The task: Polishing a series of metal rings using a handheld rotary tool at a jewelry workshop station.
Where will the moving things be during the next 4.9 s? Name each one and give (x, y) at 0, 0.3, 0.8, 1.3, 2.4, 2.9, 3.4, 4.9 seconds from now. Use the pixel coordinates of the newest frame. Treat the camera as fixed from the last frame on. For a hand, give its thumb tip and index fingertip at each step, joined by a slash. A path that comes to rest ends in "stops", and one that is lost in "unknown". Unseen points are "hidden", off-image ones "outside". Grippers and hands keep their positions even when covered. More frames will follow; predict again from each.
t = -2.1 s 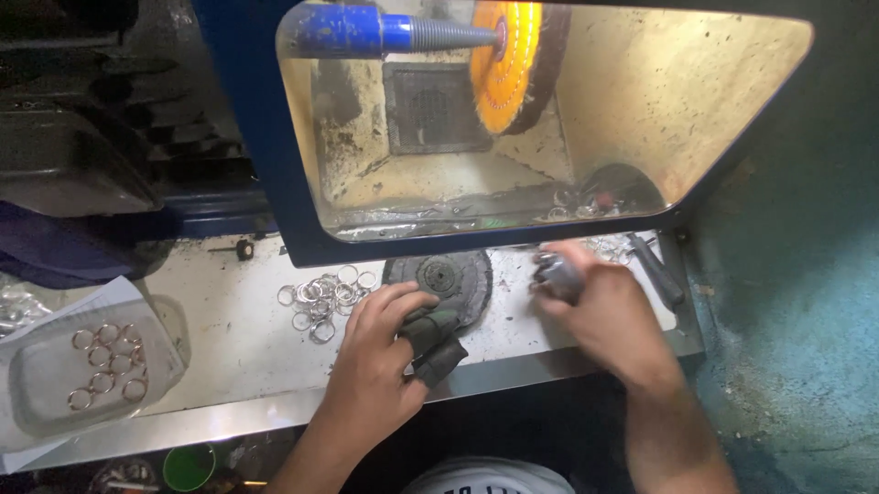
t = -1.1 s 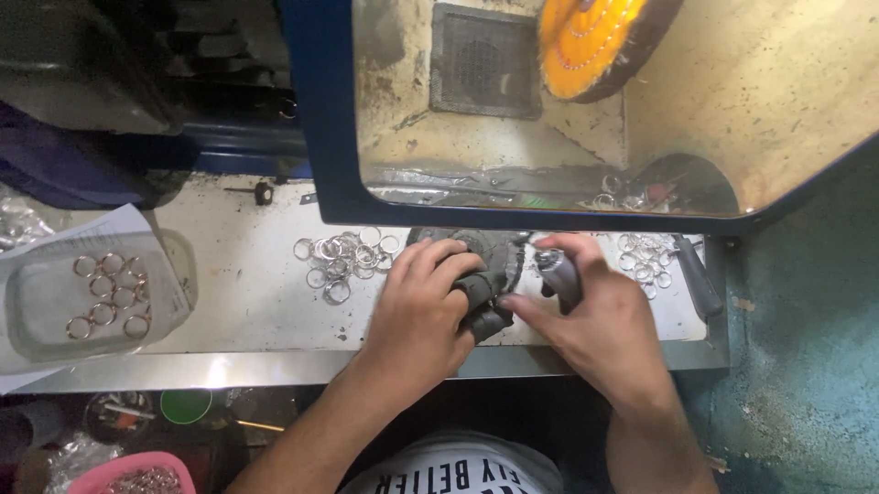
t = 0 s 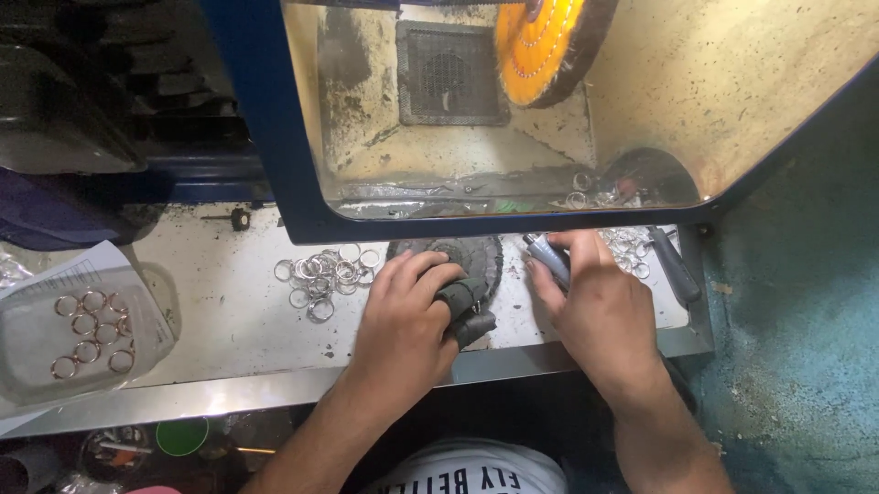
grey handheld rotary tool: (554, 261) (562, 265) (554, 305) (539, 304) stops
right hand: (534, 265)/(560, 246) (540, 271)/(563, 240) (516, 320)/(547, 287) (505, 325)/(521, 287) stops

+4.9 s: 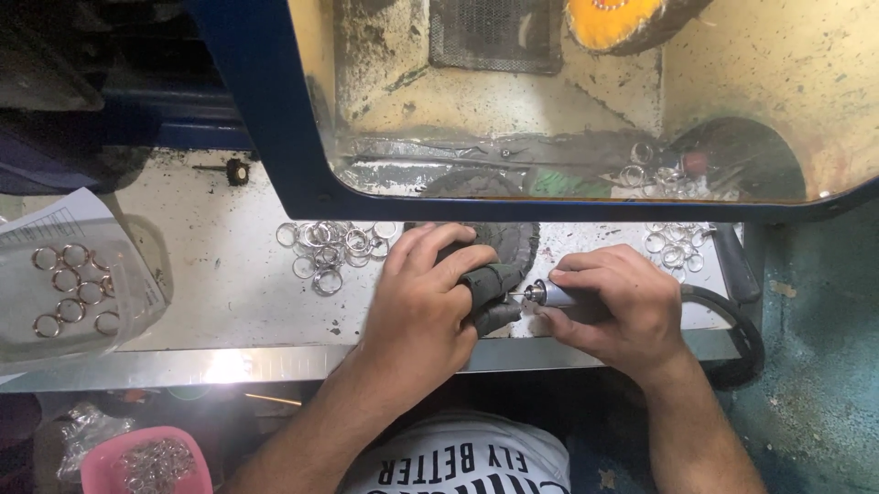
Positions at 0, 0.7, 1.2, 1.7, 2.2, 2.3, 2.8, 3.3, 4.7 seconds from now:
grey handheld rotary tool: (571, 296) (570, 295) (573, 295) (571, 294) (572, 295) (573, 296) (572, 294) (571, 295) (632, 286)
left hand: (468, 309)/(473, 308) (461, 309)/(475, 304) (469, 308)/(476, 306) (473, 305)/(476, 304) (473, 306)/(476, 304) (463, 311)/(469, 312) (467, 309)/(472, 307) (471, 305)/(476, 302) (506, 309)/(472, 303)
right hand: (534, 315)/(556, 280) (532, 315)/(556, 278) (539, 314)/(557, 278) (533, 313)/(556, 278) (532, 313)/(557, 277) (536, 316)/(557, 279) (534, 311)/(557, 277) (533, 309)/(556, 277) (593, 288)/(635, 273)

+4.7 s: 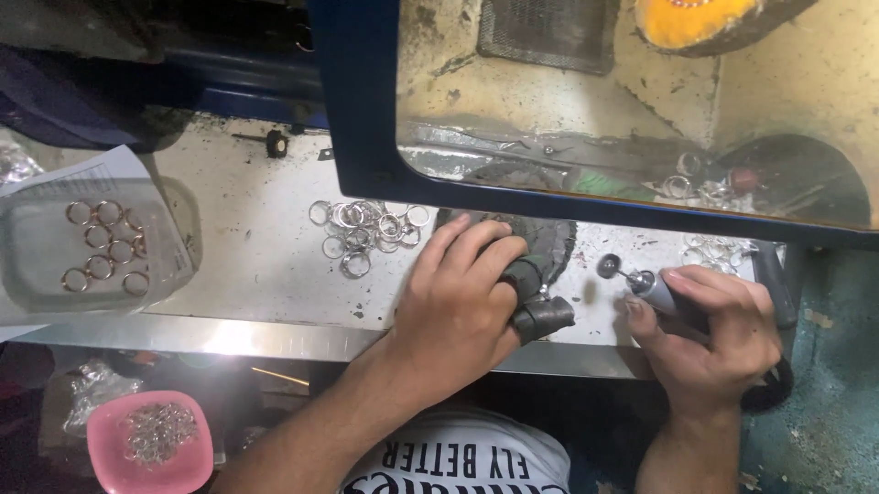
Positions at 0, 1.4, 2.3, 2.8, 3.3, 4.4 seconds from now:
grey handheld rotary tool: (669, 298) (666, 294) (617, 398) (734, 255) (752, 261) (748, 260)
left hand: (536, 308)/(503, 299) (365, 298)/(320, 243) (495, 379)/(483, 378) (532, 362)/(518, 317) (506, 340)/(508, 325) (511, 339)/(505, 305)
right hand: (628, 297)/(672, 285) (631, 282)/(672, 273) (565, 412)/(563, 373) (706, 266)/(731, 257) (713, 258)/(747, 256) (713, 254)/(758, 292)

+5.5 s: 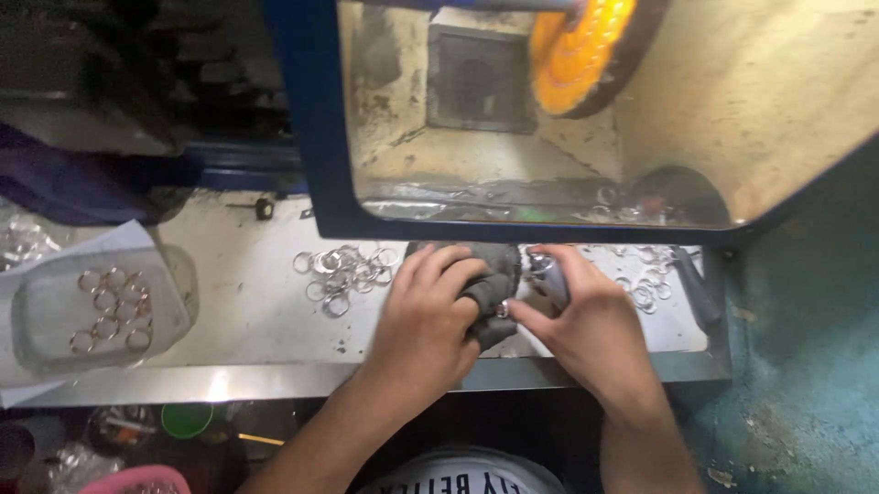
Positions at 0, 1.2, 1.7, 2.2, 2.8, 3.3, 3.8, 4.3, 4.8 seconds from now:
grey handheld rotary tool: (548, 279) (577, 265) (573, 266) (580, 299) (550, 313) stops
left hand: (474, 336)/(483, 308) (474, 334)/(474, 311) (481, 330)/(468, 319) (474, 327)/(473, 320) (454, 332)/(463, 323) (450, 334)/(457, 328) (453, 336)/(464, 318) (461, 336)/(462, 324) (460, 334)/(470, 319)
right hand: (510, 311)/(531, 258) (552, 267)/(593, 263) (552, 267)/(587, 256) (572, 306)/(584, 280) (519, 325)/(541, 292) stops

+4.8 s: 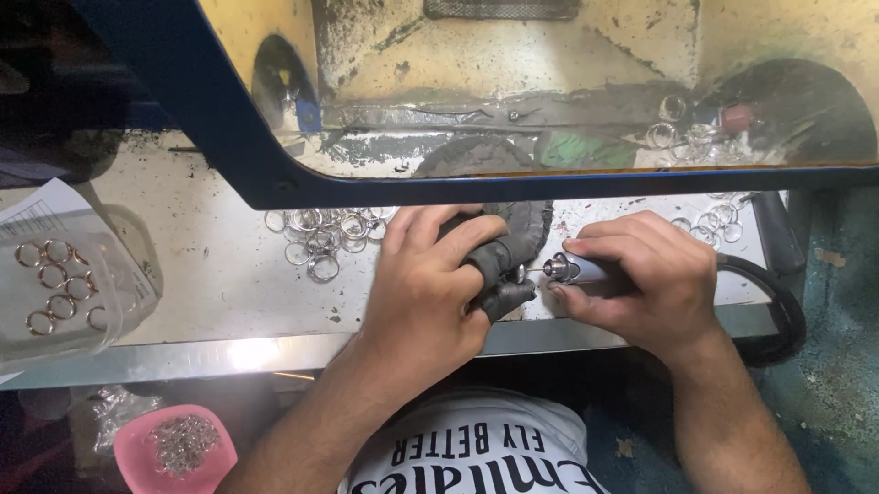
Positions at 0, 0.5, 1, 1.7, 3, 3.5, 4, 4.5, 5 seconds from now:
grey handheld rotary tool: (592, 272) (590, 274) (593, 271) (593, 272) (586, 270) (590, 275) (587, 273) (588, 275) (621, 274)
left hand: (473, 300)/(484, 283) (475, 296)/(490, 273) (474, 305)/(476, 292) (470, 293)/(494, 267) (480, 304)/(480, 284) (468, 300)/(477, 288) (471, 299)/(480, 295) (470, 298)/(479, 296) (478, 293)/(485, 289)
right hand: (547, 286)/(571, 248) (544, 291)/(570, 250) (546, 284)/(572, 246) (547, 287)/(572, 247) (542, 292)/(573, 248) (546, 292)/(570, 249) (551, 291)/(576, 250) (553, 281)/(578, 258) (566, 289)/(614, 253)

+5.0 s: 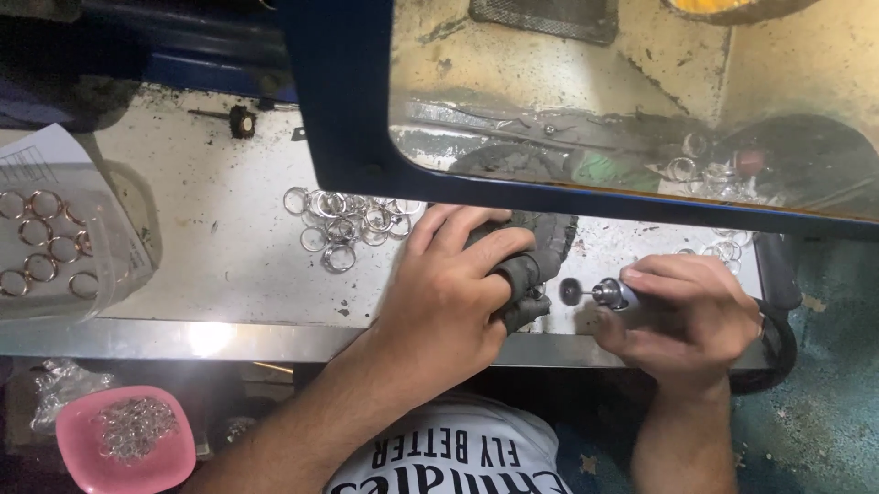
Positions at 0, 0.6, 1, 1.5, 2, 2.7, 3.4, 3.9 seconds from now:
grey handheld rotary tool: (637, 298) (601, 293) (608, 294) (608, 293) (689, 291) (641, 276) (632, 270) (643, 264)
silver metal ring: (540, 290) (537, 294) (541, 293) (543, 293) (538, 290) (543, 295) (527, 289) (518, 288)
left hand: (496, 301)/(506, 298) (487, 306)/(498, 304) (487, 304)/(503, 300) (488, 305)/(502, 301) (506, 304)/(505, 296) (500, 306)/(509, 294) (478, 296)/(492, 286) (471, 305)/(478, 288)
right hand: (581, 306)/(632, 276) (559, 304)/(593, 270) (563, 307)/(590, 272) (565, 308)/(590, 271) (643, 289)/(692, 268) (554, 299)/(643, 231) (554, 302)/(635, 231) (573, 279)/(659, 227)

